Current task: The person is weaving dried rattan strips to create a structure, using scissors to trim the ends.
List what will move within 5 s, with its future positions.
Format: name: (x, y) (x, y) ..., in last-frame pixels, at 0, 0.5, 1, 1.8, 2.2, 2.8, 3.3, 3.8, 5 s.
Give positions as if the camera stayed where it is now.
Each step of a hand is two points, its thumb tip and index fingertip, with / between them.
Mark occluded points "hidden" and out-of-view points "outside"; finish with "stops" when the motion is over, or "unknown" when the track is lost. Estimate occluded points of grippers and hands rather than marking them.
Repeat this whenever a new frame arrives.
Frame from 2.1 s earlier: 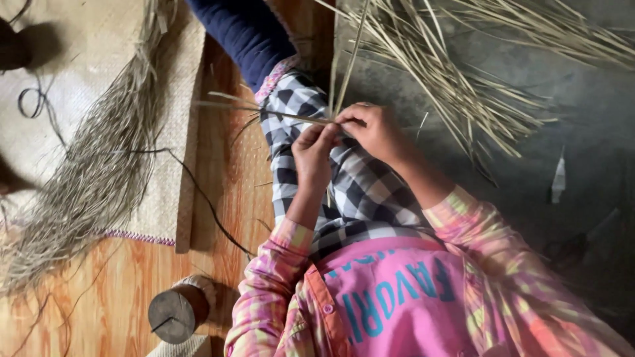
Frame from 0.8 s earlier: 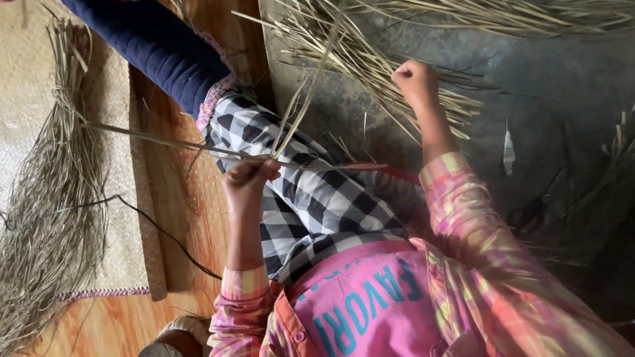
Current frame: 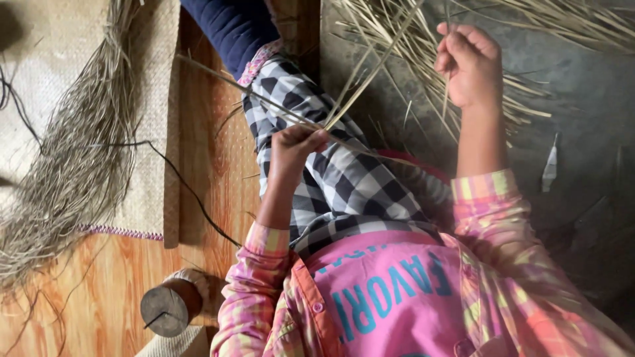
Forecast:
woven rattan strip piece: (322, 130) (335, 134) (329, 137) (333, 134) (331, 128) (342, 139) (371, 121) (422, 65) (425, 81)
single dried rattan strip: (446, 64) (393, 136) (403, 167) hidden hidden hidden hidden hidden hidden
left hand: (322, 133)/(324, 131) (344, 142)/(338, 140) (337, 142)/(334, 146) (338, 140)/(336, 137) (329, 138)/(330, 132) (339, 130)/(340, 125) (378, 121)/(351, 53) (386, 94)/(391, 72) (415, 86)/(420, 81)
right hand: (452, 37)/(449, 30) (333, 100)/(327, 101) (331, 135)/(322, 140) (344, 140)/(336, 136) (362, 97)/(385, 98) (346, 130)/(345, 127) (379, 126)/(377, 127) (420, 69)/(418, 76) (417, 76)/(428, 102)

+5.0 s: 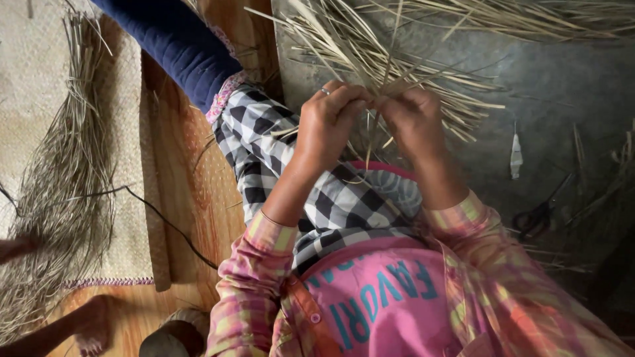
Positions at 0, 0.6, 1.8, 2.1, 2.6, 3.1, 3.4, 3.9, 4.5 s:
woven rattan strip piece: (375, 97) (369, 109) (520, 103) (489, 96) (457, 82) (385, 79) (356, 93) (354, 98) (356, 100)
left hand: (366, 103)/(369, 98) (365, 121)/(346, 84) (350, 125)/(354, 118) (366, 118)/(364, 119) (165, 102)/(172, 100) (288, 102)/(296, 91) (339, 100)/(335, 94) (349, 113)/(345, 112) (352, 116)/(351, 111)
right hand: (368, 93)/(382, 115) (365, 104)/(381, 123) (523, 100)/(520, 89) (490, 106)/(495, 100) (461, 89)/(459, 87) (381, 89)/(383, 86) (358, 101)/(362, 105) (354, 96)/(358, 112) (359, 99)/(356, 109)

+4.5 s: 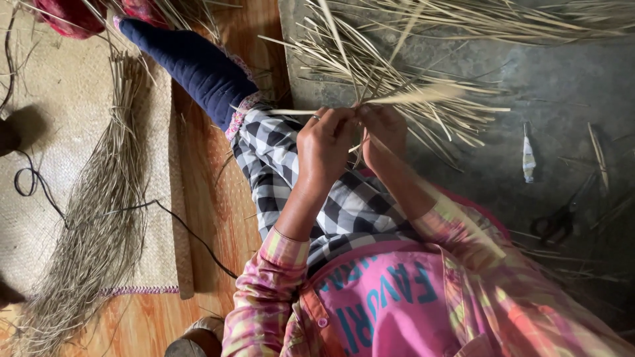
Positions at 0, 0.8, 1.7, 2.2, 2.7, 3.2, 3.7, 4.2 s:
woven rattan strip piece: (358, 107) (358, 111) (369, 105) (359, 115) (383, 99) (387, 100) (373, 105) (371, 110)
single dried rattan strip: hidden hidden (197, 146) (276, 109) (284, 125) (296, 146) (328, 113) (316, 138)
left hand: (354, 121)/(353, 116) (354, 124)/(352, 120) (207, 137)/(219, 145) (283, 125)/(283, 127) (135, 175)/(128, 171) (298, 177)/(304, 177) (263, 197)/(269, 188) (308, 150)/(313, 145)
right hand: (362, 106)/(360, 116) (360, 118)/(360, 109) (370, 111)/(363, 113) (356, 119)/(354, 124) (379, 105)/(377, 102) (381, 100)/(380, 103) (369, 105)/(366, 107) (365, 115)/(362, 117)

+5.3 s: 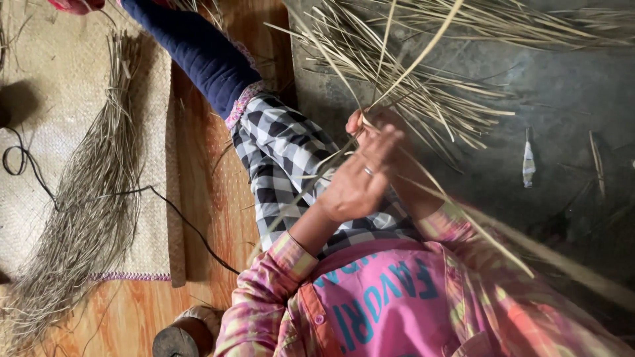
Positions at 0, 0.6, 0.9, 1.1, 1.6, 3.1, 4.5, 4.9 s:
woven rattan strip piece: (364, 117) (363, 113) (358, 117) (354, 120) (352, 121) (362, 126) (345, 134) (349, 136)
left hand: (389, 170)/(395, 161) (314, 118)/(316, 112) (345, 132)/(338, 125) (340, 130)/(338, 126) (339, 133)/(335, 131) (356, 146)/(341, 133) (342, 129)/(333, 126) (356, 135)/(347, 132)
right hand: (364, 123)/(356, 122) (365, 116)/(366, 123) (358, 116)/(355, 119) (352, 120)/(349, 123) (352, 121)/(351, 122) (360, 121)/(372, 128) (341, 137)/(349, 144) (348, 144)/(350, 150)

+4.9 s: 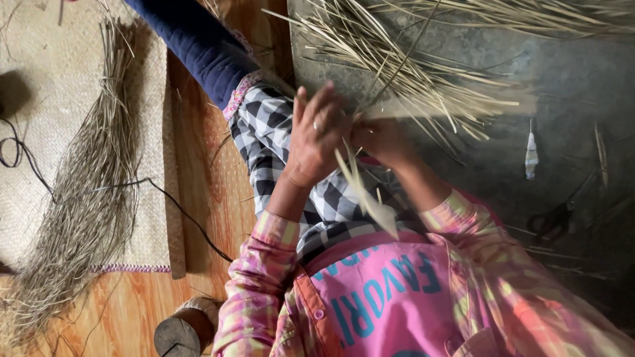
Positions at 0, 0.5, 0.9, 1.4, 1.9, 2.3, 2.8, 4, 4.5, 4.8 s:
woven rattan strip piece: (349, 124) (338, 118) (336, 121) (344, 118) (339, 124) (348, 130) (318, 102) (319, 123) (305, 124) (298, 124)
left hand: (358, 123)/(348, 120) (366, 137)/(348, 108) (357, 140)/(344, 105) (348, 137)/(343, 102) (362, 136)/(342, 115) (355, 132)/(354, 117) (311, 80)/(318, 94) (289, 98)/(322, 120) (268, 98)/(302, 115) (261, 96)/(290, 112)
right hand: (348, 133)/(350, 138) (344, 118)/(352, 122) (343, 122)/(350, 120) (336, 122)/(341, 121) (340, 126)/(340, 123) (348, 128)/(344, 130) (336, 132)/(334, 133) (332, 179)/(329, 105) (348, 152)/(349, 154) (345, 158)/(353, 160)

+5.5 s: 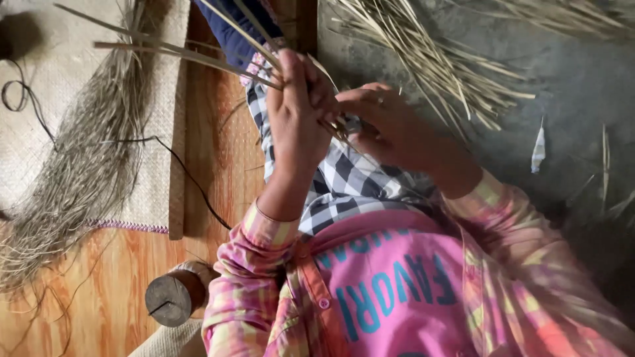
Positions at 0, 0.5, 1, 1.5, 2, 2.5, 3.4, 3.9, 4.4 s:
woven rattan strip piece: (298, 89) (324, 124) (325, 126) (333, 140) (326, 142) (337, 100) (348, 120) (309, 128) (345, 141)
left hand: (284, 56)/(312, 78) (320, 99)/(350, 111) (327, 104)/(350, 115) (348, 127)/(368, 131) (338, 128)/(358, 133) (350, 82)/(355, 86) (356, 133)/(346, 130) (298, 122)/(301, 119) (342, 151)/(351, 116)
right hand: (359, 136)/(338, 106) (362, 137)/(361, 141) (362, 188)/(354, 125) (352, 161)/(351, 157) (353, 162)/(366, 172) (353, 148)/(353, 124) (365, 147)/(350, 112) (374, 156)/(375, 165) (358, 158)/(368, 162)

